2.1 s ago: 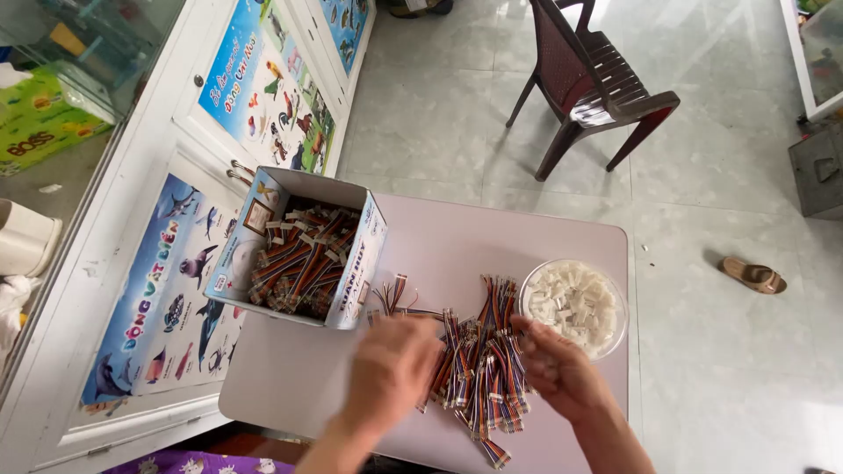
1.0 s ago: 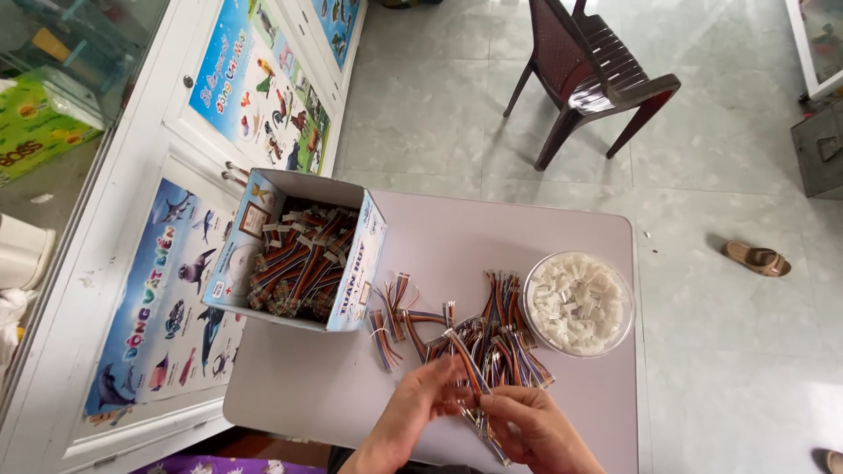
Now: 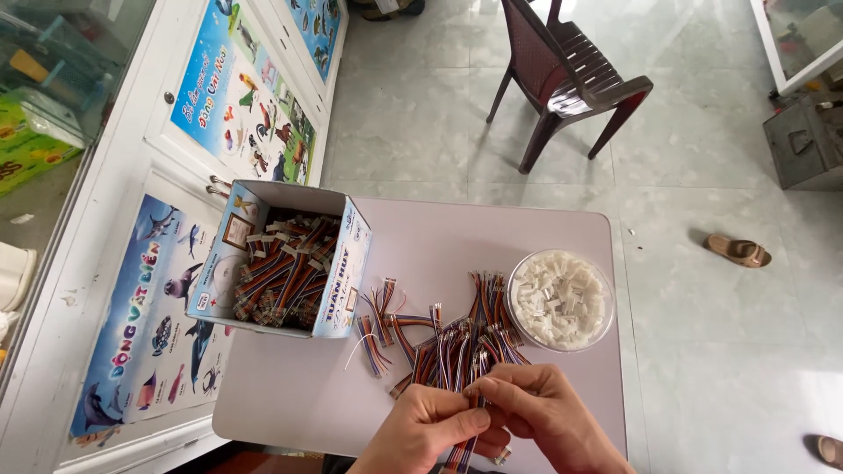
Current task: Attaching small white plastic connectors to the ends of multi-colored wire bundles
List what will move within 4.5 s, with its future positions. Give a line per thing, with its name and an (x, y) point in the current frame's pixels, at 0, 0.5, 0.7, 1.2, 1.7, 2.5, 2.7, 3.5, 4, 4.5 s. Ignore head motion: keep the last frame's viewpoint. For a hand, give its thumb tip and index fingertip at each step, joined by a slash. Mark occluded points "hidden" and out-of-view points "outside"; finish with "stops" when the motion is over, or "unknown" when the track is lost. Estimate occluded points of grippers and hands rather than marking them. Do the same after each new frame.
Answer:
multi-colored wire bundle: (466, 435) (453, 440) (442, 407) (448, 399) (451, 416) (446, 432) (443, 440) (449, 435) stops
left hand: (491, 415)/(506, 430) (481, 411)/(498, 435) (471, 398)/(482, 411) (454, 402)/(466, 409) (468, 420)/(472, 442) (465, 439)/(471, 456) (472, 455)/(475, 469) (464, 441)/(461, 461) (465, 447)/(457, 464) (466, 443)/(461, 458)
right hand: (477, 381)/(480, 411) (459, 383)/(475, 420) (466, 377)/(452, 392) (496, 380)/(470, 364) (481, 390)/(474, 397) (473, 415)/(458, 423) (472, 432)/(462, 441) (481, 434)/(468, 422) (480, 431)/(467, 421) (475, 430)/(468, 424)

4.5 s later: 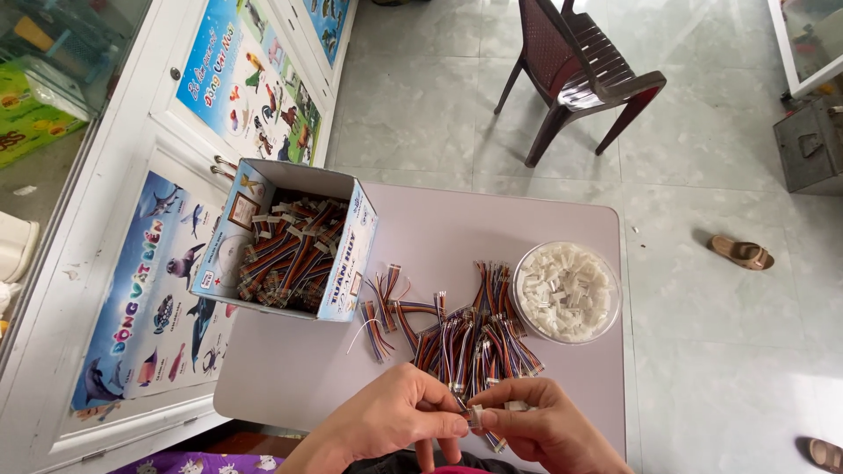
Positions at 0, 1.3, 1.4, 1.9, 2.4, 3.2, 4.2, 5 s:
multi-colored wire bundle: (454, 419) (436, 403) (439, 403) (438, 402) (455, 390) (460, 388) (288, 264) (298, 256)
multi-colored wire bundle: hidden hidden hidden hidden hidden hidden (508, 370) (494, 332)
handful of white plastic connectors: (518, 407) (501, 404) (499, 405) (494, 407) (508, 396) hidden hidden hidden
left hand: (469, 428)/(463, 443) (443, 402)/(429, 430) (444, 403)/(421, 421) (442, 404)/(428, 426) (448, 395)/(441, 395) (456, 396)/(452, 397) (302, 258)/(303, 258) (307, 256)/(305, 255)
right hand: (477, 417)/(470, 411) (458, 403)/(454, 402) (456, 404)/(450, 402) (452, 403)/(450, 402) (471, 390)/(465, 390) (474, 391)/(468, 387) (512, 380)/(519, 379) (514, 367)/(530, 381)

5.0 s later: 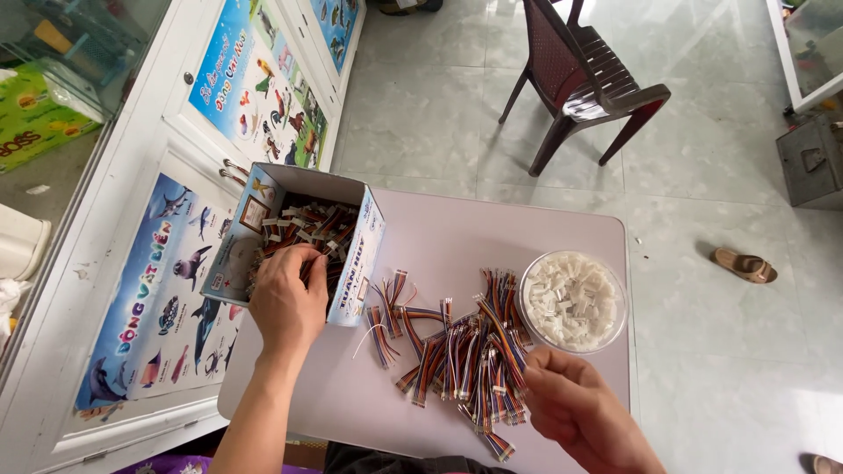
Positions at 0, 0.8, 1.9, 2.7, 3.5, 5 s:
multi-colored wire bundle: (504, 338) (456, 332) (480, 418) (474, 390) (470, 425) (472, 414)
left hand: (319, 260)/(317, 259) (399, 314)/(395, 307) (501, 395)/(499, 421) (483, 392)/(493, 408) (494, 433)/(484, 465) (487, 424)/(483, 435)
right hand: (525, 374)/(541, 388) (474, 366)/(475, 370) (489, 367)/(472, 383) (513, 381)/(492, 366) (488, 427)/(471, 425) (493, 416)/(483, 409)

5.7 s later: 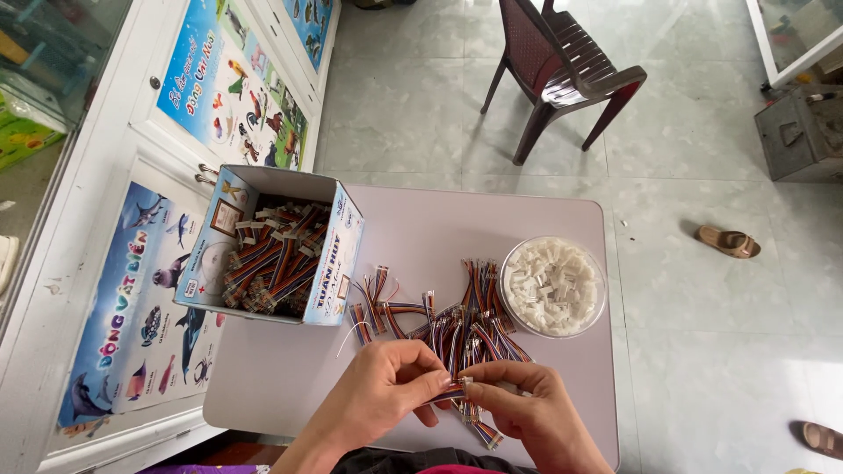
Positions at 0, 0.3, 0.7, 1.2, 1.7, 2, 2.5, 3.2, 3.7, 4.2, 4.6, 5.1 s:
multi-colored wire bundle: (448, 391) (451, 396) (448, 393) (441, 393) (431, 402) (434, 396) (287, 264) hidden hidden hidden hidden hidden
multi-colored wire bundle: hidden hidden hidden hidden hidden hidden hidden (495, 368) (467, 351) (466, 417) (449, 424) (450, 390)
left hand: (452, 378)/(446, 392) (448, 377)/(443, 393) (450, 383)/(442, 392) (451, 393)/(438, 428) (445, 405)/(425, 433) (440, 396)/(417, 423) (305, 273)/(309, 264) (308, 273)/(309, 267) (480, 377)/(491, 371) (492, 402)/(496, 426) (484, 388)/(488, 408) (467, 393)/(473, 415)
right hand: (466, 389)/(461, 384) (468, 389)/(462, 390) (464, 389)/(458, 387) (459, 392)/(456, 388) (450, 406)/(445, 403) (448, 397)/(442, 393) (558, 327)/(544, 363) (489, 383)/(500, 397) (463, 392)/(482, 426) (486, 371)/(467, 380) (483, 366)/(464, 378) (497, 362)/(491, 365)

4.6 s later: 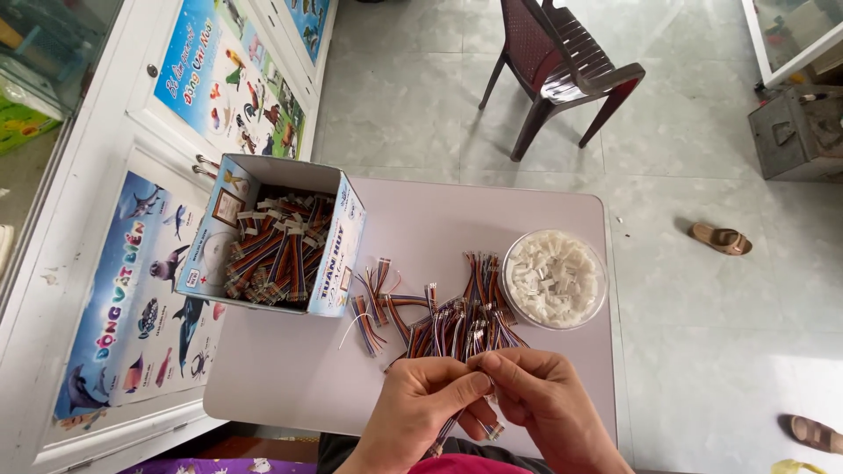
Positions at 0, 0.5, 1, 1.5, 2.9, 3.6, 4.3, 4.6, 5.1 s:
multi-colored wire bundle: (454, 415) (456, 381) (383, 334) (471, 416) (467, 411) (462, 392) (441, 394) (438, 388) (449, 375)
left hand: (491, 378)/(494, 398) (473, 383)/(479, 406) (382, 331)/(406, 321) (496, 418)/(485, 449) (483, 419)/(474, 444) (473, 400)/(469, 423) (451, 402)/(442, 433) (448, 394)/(433, 429) (459, 378)/(448, 408)
right hand: (488, 358)/(468, 370) (501, 354)/(495, 358) (499, 383)/(484, 367) (492, 407)/(480, 398) (492, 411)/(482, 402) (477, 388)/(473, 386) (461, 393)/(457, 392) (456, 391)/(449, 387) (465, 378)/(461, 375)

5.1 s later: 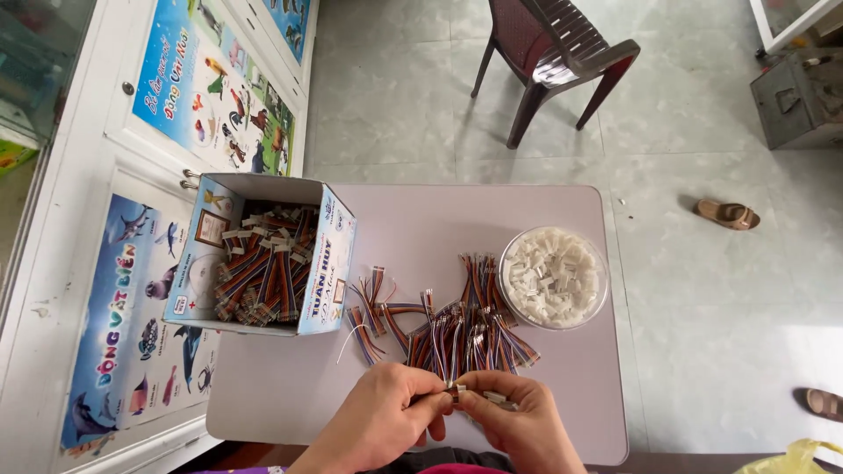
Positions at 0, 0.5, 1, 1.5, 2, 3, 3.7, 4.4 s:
multi-colored wire bundle: (441, 394) (251, 299) hidden hidden hidden hidden hidden hidden
multi-colored wire bundle: hidden (487, 399) (454, 398) (441, 369) (450, 396) (457, 397) (464, 427) (460, 435)
left hand: (450, 400)/(439, 433) (270, 292)/(239, 252) (450, 398)/(471, 392) (465, 394)/(478, 385) (445, 366)/(465, 358) (467, 401)/(479, 413) (479, 436)/(490, 452) (475, 444)/(481, 454)
right hand: (459, 395)/(455, 390) (477, 410)/(486, 419) (475, 433)/(483, 448) (458, 410)/(481, 445) (460, 440)/(438, 449) (507, 374)/(473, 358) (475, 425)/(455, 406) (479, 415)/(472, 405)

